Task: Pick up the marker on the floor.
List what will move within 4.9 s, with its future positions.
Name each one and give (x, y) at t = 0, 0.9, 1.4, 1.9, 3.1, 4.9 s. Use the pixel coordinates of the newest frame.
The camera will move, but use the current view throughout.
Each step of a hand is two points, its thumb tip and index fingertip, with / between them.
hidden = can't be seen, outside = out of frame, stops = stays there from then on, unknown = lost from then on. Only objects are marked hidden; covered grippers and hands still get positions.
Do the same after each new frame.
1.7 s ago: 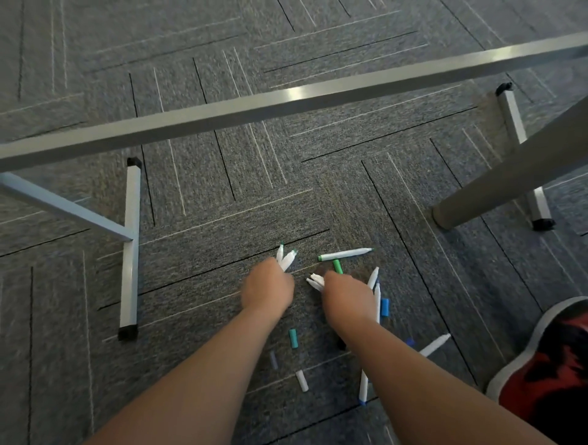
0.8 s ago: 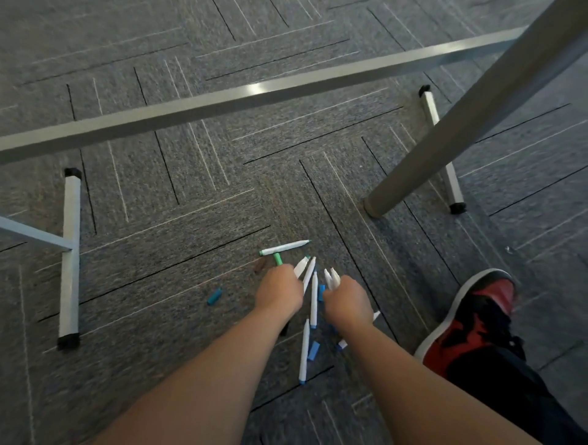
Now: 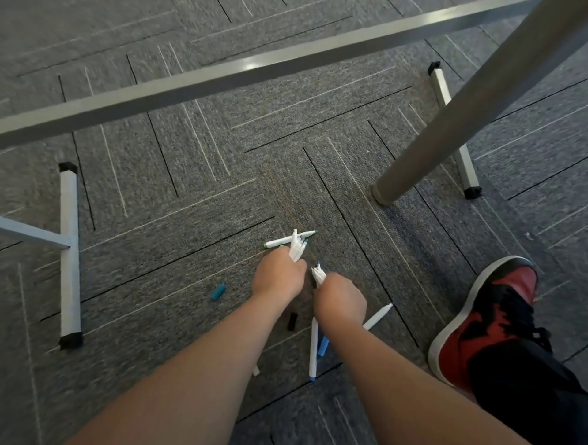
bunch of white markers: (297, 248) (303, 228) (302, 212) (319, 291) (318, 288) hidden
bunch of white markers: (319, 274) (322, 236) (334, 235) (370, 289) (372, 288) hidden
left hand: (299, 259)/(297, 260) (286, 235)/(289, 234) (289, 226)/(286, 215) (312, 308)/(306, 300) (327, 308)/(316, 301) unknown
right hand: (328, 288)/(327, 288) (313, 247)/(317, 248) (323, 246)/(328, 249) (365, 300)/(368, 304) (358, 298)/(362, 303) unknown

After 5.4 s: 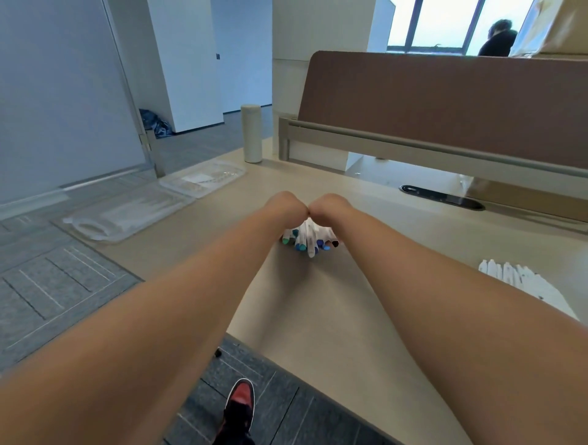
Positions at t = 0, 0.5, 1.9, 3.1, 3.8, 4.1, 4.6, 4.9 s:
left hand: (299, 213)/(301, 221) (296, 215)/(295, 218) outside outside outside outside outside outside

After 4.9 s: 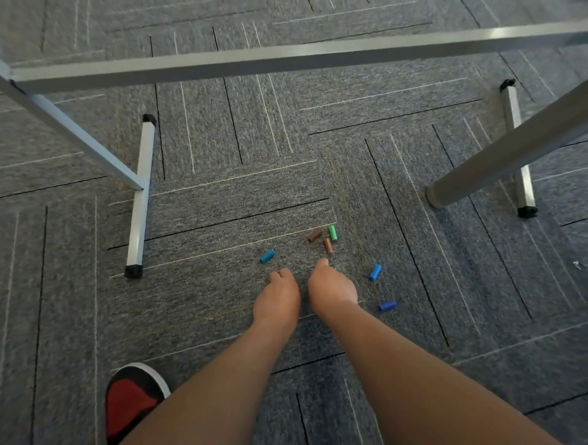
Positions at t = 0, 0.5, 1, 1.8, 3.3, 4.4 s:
left hand: (280, 300)/(283, 277) (264, 256)/(268, 246) (268, 253)/(270, 242) (306, 237)/(313, 233) (353, 289)/(359, 290) (371, 270)/(367, 268)
right hand: (328, 282)/(327, 262) (338, 246)/(341, 247) (340, 249)/(339, 234) (343, 232)/(341, 231) (390, 299)/(388, 311) (393, 281)/(394, 285)

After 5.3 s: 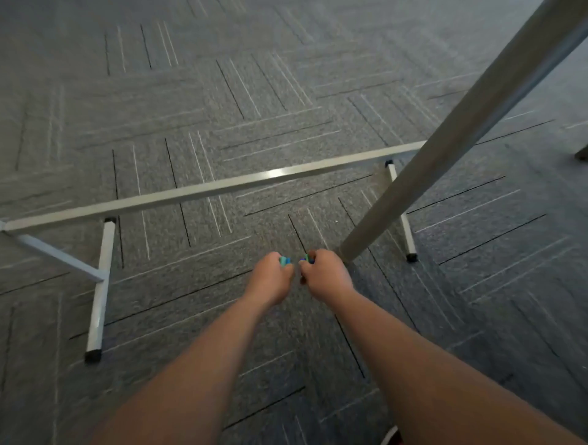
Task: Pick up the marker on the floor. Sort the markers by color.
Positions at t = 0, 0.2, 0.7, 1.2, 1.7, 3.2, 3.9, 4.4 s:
bright blue cap: (286, 261) (300, 213) hidden hidden hidden hidden hidden hidden
left hand: (287, 261)/(283, 269) (306, 223)/(304, 236) unknown
right hand: (302, 261)/(309, 274) (324, 207)/(341, 223) unknown

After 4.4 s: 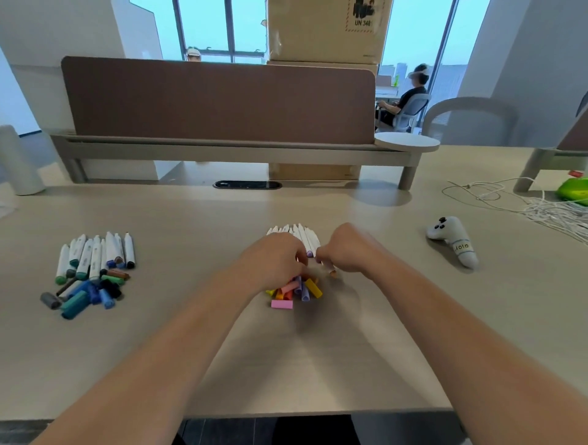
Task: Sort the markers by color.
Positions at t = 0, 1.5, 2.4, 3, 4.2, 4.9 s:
white marker with orange end: (326, 264) (283, 233) (275, 230) (336, 246) (338, 259) (338, 259)
orange cap: (303, 272) (257, 207) (257, 209) (323, 228) hidden hidden
white marker with yellow end: (317, 254) (317, 254) (317, 254) (317, 254) (316, 242) (308, 239)
yellow cap: (271, 292) (271, 292) (271, 292) (271, 292) (273, 288) (271, 272)
left hand: (303, 261)/(306, 266) (250, 204)/(257, 198) (249, 201)/(251, 201) (290, 209)/(297, 214) (280, 281)/(277, 275) (272, 274)/(267, 277)
right hand: (316, 255)/(331, 262) (285, 238)/(279, 242) (268, 224)/(263, 235) (335, 246)/(347, 252) (312, 237)/(322, 245) (307, 237)/(317, 243)

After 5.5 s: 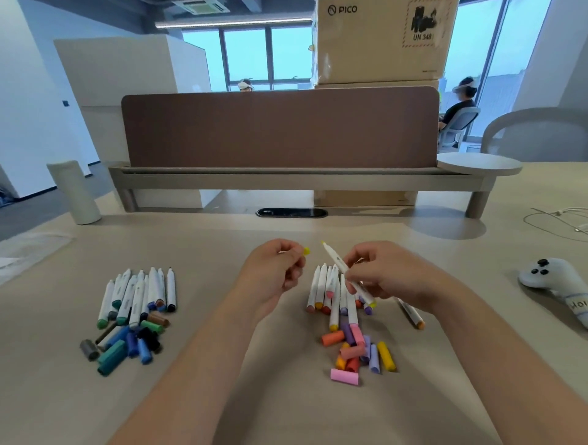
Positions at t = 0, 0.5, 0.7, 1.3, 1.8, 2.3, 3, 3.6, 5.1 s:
white marker with yellow end: (349, 275) (348, 284) (350, 285) (344, 295) (345, 286) (395, 282) (400, 315) stops
yellow cap: (305, 250) (305, 253) (306, 256) (301, 261) (313, 266) (375, 259) hidden hidden hidden
left hand: (297, 252)/(303, 255) (296, 251)/(308, 252) (303, 256)/(306, 259) (296, 249)/(296, 250) (310, 253)/(308, 260) (312, 252)/(318, 253) (317, 257)/(327, 263) (344, 291)/(343, 299) (331, 315)/(337, 322)
right hand: (344, 275)/(339, 274) (340, 281)/(335, 282) (343, 281)/(338, 283) (336, 291)/(331, 293) (333, 278)/(329, 282) (388, 276)/(401, 286) (375, 274)/(376, 273) (370, 287)/(377, 289) (364, 283)/(373, 294)

